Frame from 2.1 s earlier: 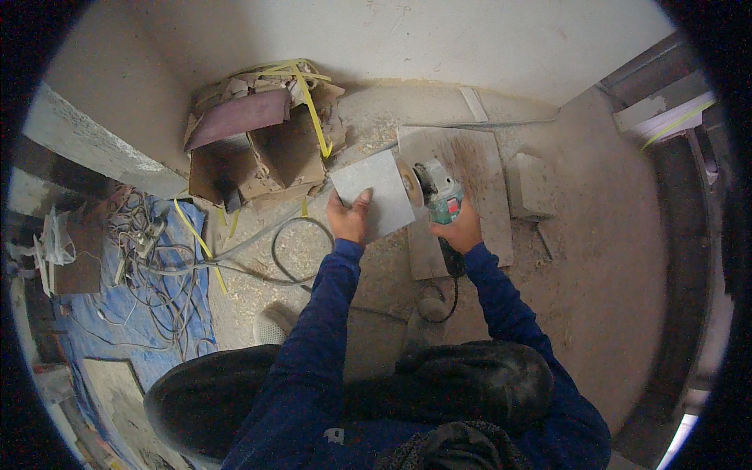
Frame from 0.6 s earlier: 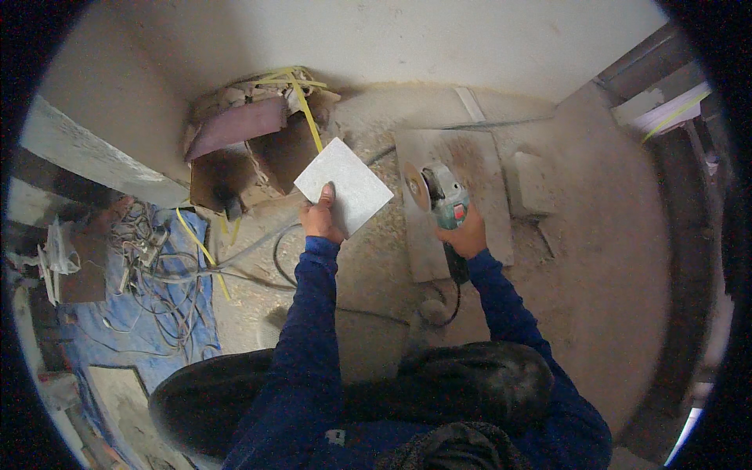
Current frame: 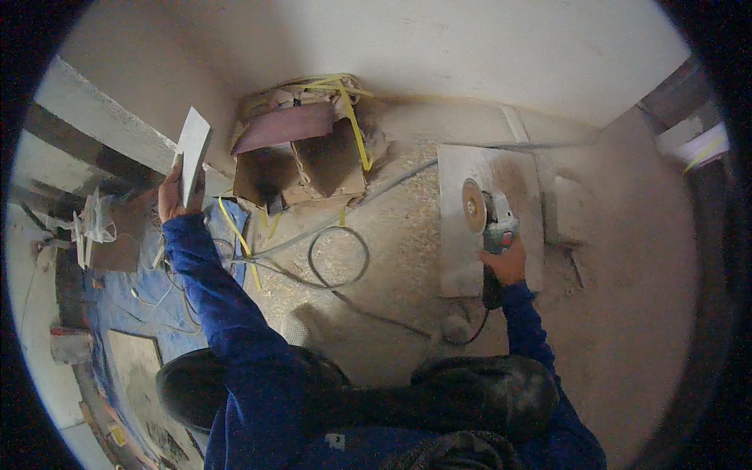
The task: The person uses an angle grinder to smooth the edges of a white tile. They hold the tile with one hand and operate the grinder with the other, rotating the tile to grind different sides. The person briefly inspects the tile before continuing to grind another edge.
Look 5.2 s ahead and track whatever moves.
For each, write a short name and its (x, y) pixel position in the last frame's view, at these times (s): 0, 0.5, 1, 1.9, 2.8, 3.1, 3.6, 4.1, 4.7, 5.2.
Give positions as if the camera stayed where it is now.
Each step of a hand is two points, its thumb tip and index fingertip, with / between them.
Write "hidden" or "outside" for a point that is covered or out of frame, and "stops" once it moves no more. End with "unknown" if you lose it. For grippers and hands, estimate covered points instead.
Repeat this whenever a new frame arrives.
small white square tile: (192, 153) (179, 166) (188, 166) (356, 173) (365, 176) (366, 176) (365, 175) (367, 175) (364, 173) (354, 169)
green angle grinder: (496, 228) (496, 229) (494, 230) (463, 235) (469, 230) (471, 227) (470, 228) (471, 228) (471, 229) (474, 234)
left hand: (176, 159)/(185, 154) (162, 173)/(171, 169) (171, 170)/(179, 166) (342, 173)/(326, 157) (357, 174)/(344, 160) (359, 173)/(343, 157) (359, 172)/(344, 159) (359, 173)/(344, 159) (357, 172)/(342, 158) (331, 164)/(331, 157)
right hand: (482, 254)/(504, 228) (482, 254)/(503, 231) (481, 255)/(501, 232) (452, 258)/(472, 224) (456, 258)/(475, 225) stops

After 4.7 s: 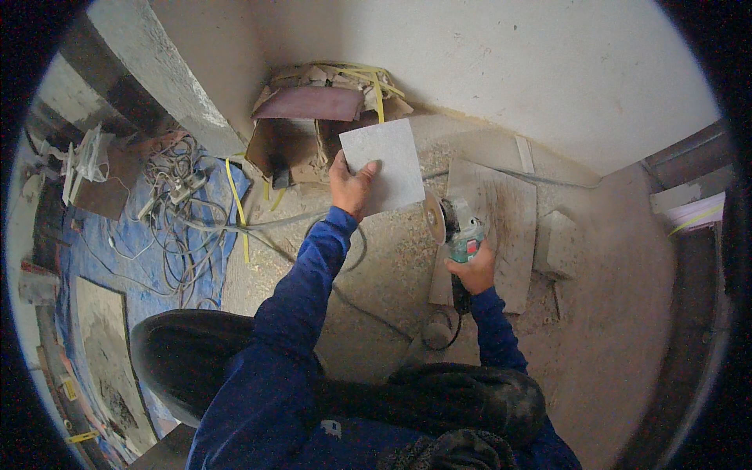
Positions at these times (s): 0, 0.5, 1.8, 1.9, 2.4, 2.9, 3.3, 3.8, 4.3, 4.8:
small white square tile: (382, 166) (373, 160) (363, 176) (372, 180) (379, 185) (381, 185) (385, 187) (384, 194) (401, 207) (411, 208)
green angle grinder: (462, 236) (463, 241) (470, 246) (464, 244) (450, 250) (451, 251) (453, 248) (456, 241) (460, 241) (465, 241)
left hand: (376, 164)/(365, 148) (354, 151)/(352, 145) (333, 156)/(356, 168) (340, 156)/(358, 169) (351, 163)/(360, 180) (350, 167)/(359, 181) (356, 167)/(361, 185) (360, 181)/(377, 191) (375, 199)/(384, 207) (390, 199)/(392, 213)
right hand: (449, 258)/(468, 235) (447, 261)/(469, 236) (452, 266)/(479, 242) (448, 264)/(474, 238) (436, 271)/(459, 241) (439, 272)/(461, 246) (437, 270)/(463, 242) (444, 262)/(470, 237) stops

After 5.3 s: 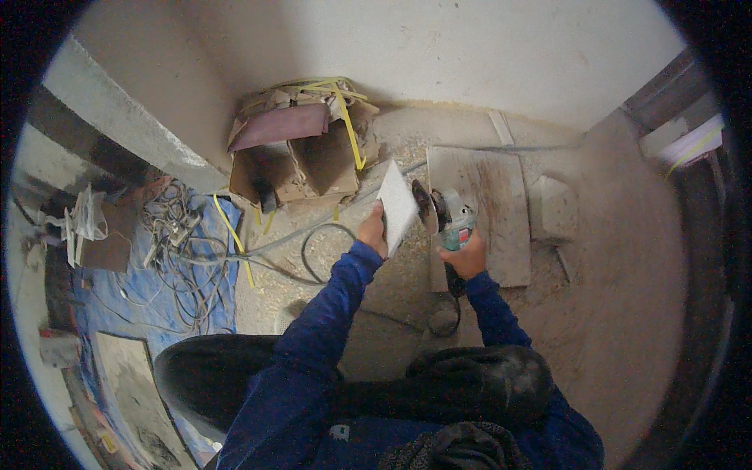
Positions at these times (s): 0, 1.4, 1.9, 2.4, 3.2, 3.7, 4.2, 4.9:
small white square tile: (397, 206) (416, 242) (419, 238) (417, 237) (418, 236) (418, 236) (422, 242) (492, 186)
green angle grinder: (455, 228) (491, 269) (494, 279) (490, 277) (480, 263) (446, 232) (374, 220) (389, 223)
left hand: (379, 202)/(391, 205) (402, 223)/(391, 215) (406, 220)/(396, 212) (405, 226)/(396, 212) (472, 316)/(474, 288) (444, 285)/(429, 243) (372, 270)/(351, 235) (382, 271)/(365, 238)
right hand: (439, 248)/(461, 223) (482, 280)/(500, 270) (485, 287)/(498, 275) (479, 286)/(492, 275) (494, 267)/(481, 260) (460, 241)/(449, 235) (433, 228)/(448, 210) (505, 185)/(512, 175)

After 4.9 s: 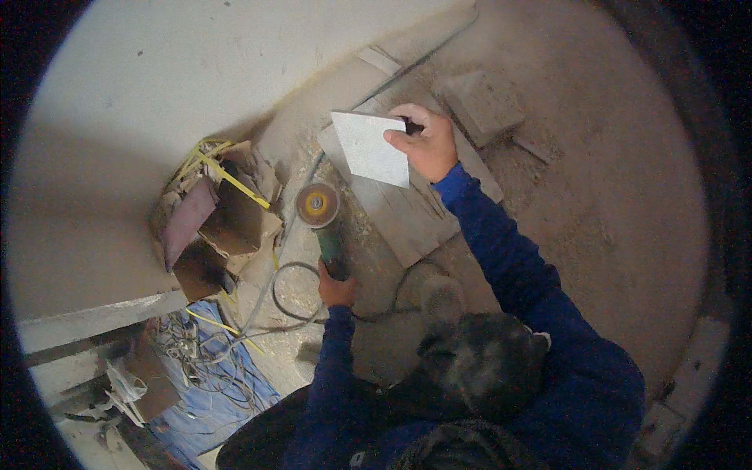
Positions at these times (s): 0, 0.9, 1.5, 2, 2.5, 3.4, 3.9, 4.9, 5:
small white square tile: (372, 148) (335, 146) (248, 160) (184, 234) hidden hidden hidden hidden hidden
left hand: (353, 275)/(319, 256) (357, 276)/(321, 261) (260, 227)/(240, 216) (186, 221)/(195, 225) unknown
right hand: (391, 133)/(393, 116) (362, 136)/(363, 117) (267, 142)/(265, 123) (136, 184)/(146, 149) unknown

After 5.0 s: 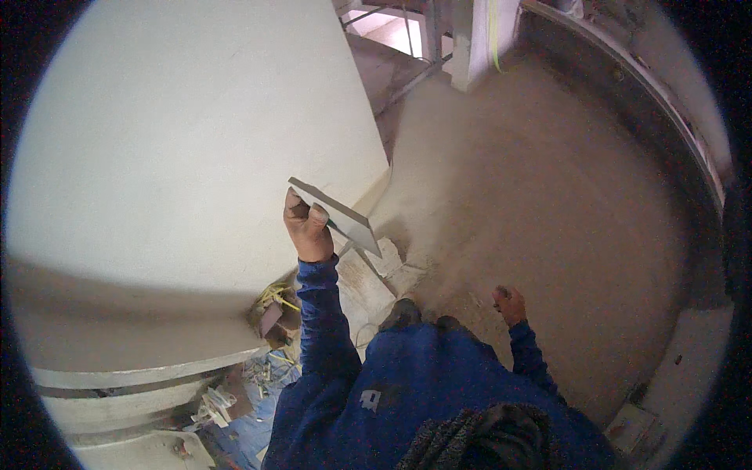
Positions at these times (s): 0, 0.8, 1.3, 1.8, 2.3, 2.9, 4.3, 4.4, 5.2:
small white square tile: (336, 216) (324, 314) (303, 373) (295, 370) (303, 376) (318, 366) (357, 94) (353, 92) (319, 39)
left hand: (317, 208)/(310, 190) (318, 310)/(336, 304) (297, 371)/(312, 364) (297, 363)/(312, 349) (313, 367)/(320, 356) (304, 363)/(319, 356) (361, 107)/(363, 104) (362, 102)/(361, 101) (335, 40)/(323, 45)
right hand: (496, 293)/(498, 290) (442, 292)/(445, 280) (301, 355)/(303, 344) (293, 390)/(292, 378) (300, 400)/(296, 385) (304, 411)/(287, 383) (379, 87)/(377, 72) (381, 83)/(378, 69) (384, 55)/(378, 57)

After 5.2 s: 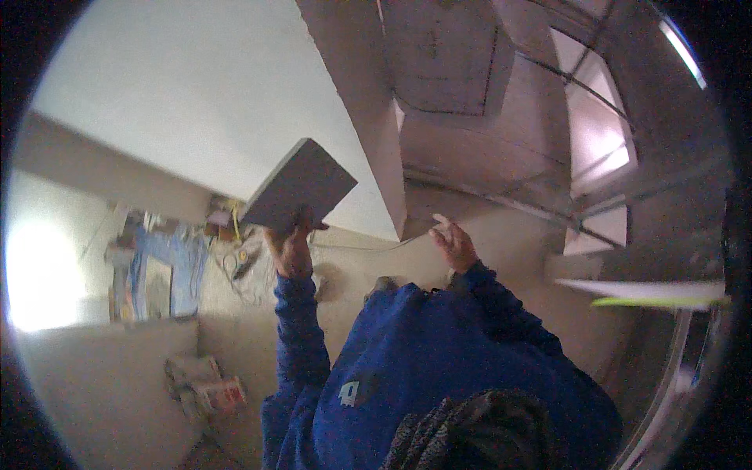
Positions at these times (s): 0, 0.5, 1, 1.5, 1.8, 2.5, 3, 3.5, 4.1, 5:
small white square tile: (298, 188) (289, 183) (292, 180) (294, 185) (289, 183) (289, 164) (287, 177) (279, 296) (271, 369) (223, 316)
left hand: (302, 222)/(290, 205) (298, 203)/(284, 188) (303, 196)/(288, 183) (306, 200)/(289, 187) (296, 194)/(280, 185) (296, 168)/(270, 152) (294, 182)/(272, 167) (277, 306)/(261, 297) (270, 378)/(264, 380) (221, 325)/(221, 324)
right hand: (431, 237)/(437, 220) (477, 228)/(478, 217) (476, 221)/(475, 210) (475, 216)/(474, 207) (475, 214)/(473, 208) (472, 216)/(471, 209) (467, 226)/(467, 218) (446, 252)/(445, 239) (272, 353)/(274, 363) (243, 296)/(251, 296)

